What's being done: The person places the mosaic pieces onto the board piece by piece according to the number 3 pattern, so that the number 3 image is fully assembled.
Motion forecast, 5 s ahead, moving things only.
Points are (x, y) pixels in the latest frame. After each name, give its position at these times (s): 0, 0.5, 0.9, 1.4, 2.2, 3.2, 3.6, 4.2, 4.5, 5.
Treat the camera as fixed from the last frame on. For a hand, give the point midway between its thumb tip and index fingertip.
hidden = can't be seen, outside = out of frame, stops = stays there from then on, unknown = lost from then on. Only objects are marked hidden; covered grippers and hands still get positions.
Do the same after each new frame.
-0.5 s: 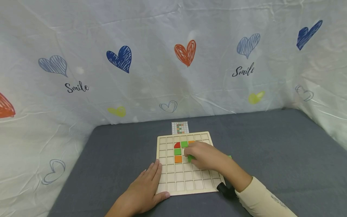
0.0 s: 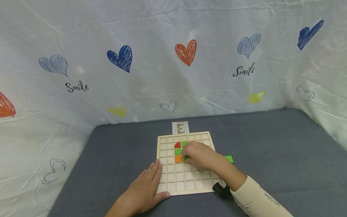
green square tile: (229, 159) (229, 159) (229, 159) (229, 159) (229, 159) (210, 165) (201, 166) (190, 167) (188, 167) (181, 168)
right hand: (186, 161) (189, 163) (200, 166) (225, 162) (228, 160) (211, 167) (203, 168) (191, 169) (188, 170) (181, 170)

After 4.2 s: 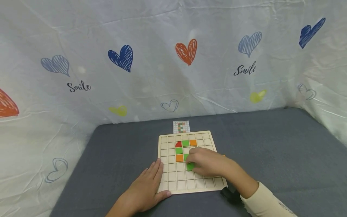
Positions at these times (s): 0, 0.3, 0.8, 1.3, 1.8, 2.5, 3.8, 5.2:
green square tile: (191, 166) (189, 167) (182, 167) stops
red quarter-circle tile: (225, 165) (225, 165) (225, 165) (225, 165) (225, 165) (225, 165) (225, 165) (191, 173)
right hand: (192, 168) (189, 169) (182, 169) (184, 171) (200, 176) (229, 173) (226, 170) (195, 174)

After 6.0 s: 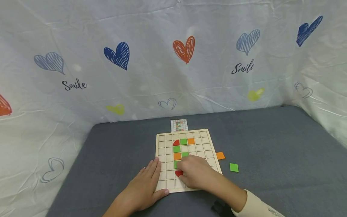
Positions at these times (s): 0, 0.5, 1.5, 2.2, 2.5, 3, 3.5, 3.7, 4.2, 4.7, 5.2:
green square tile: (234, 168) (234, 168) (234, 168) (232, 169) (233, 167) (226, 166) (217, 168) (213, 169) (204, 171) (196, 172) (189, 173)
right hand: (183, 175) (177, 175) (199, 185) (232, 172) (231, 169) (223, 167) (215, 170) (212, 171) (205, 172) (195, 173) (187, 175)

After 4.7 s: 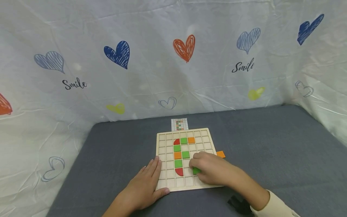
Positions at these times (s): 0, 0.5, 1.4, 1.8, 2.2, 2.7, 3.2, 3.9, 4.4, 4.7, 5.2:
green square tile: (197, 171) (189, 172) stops
orange square tile: (221, 154) (221, 154) (220, 155) (220, 155) (222, 154) (211, 165) (204, 168) (199, 169) stops
right hand: (196, 172) (187, 174) (211, 156) (221, 155) (222, 155) (212, 167) (204, 169) (196, 170) (194, 172) stops

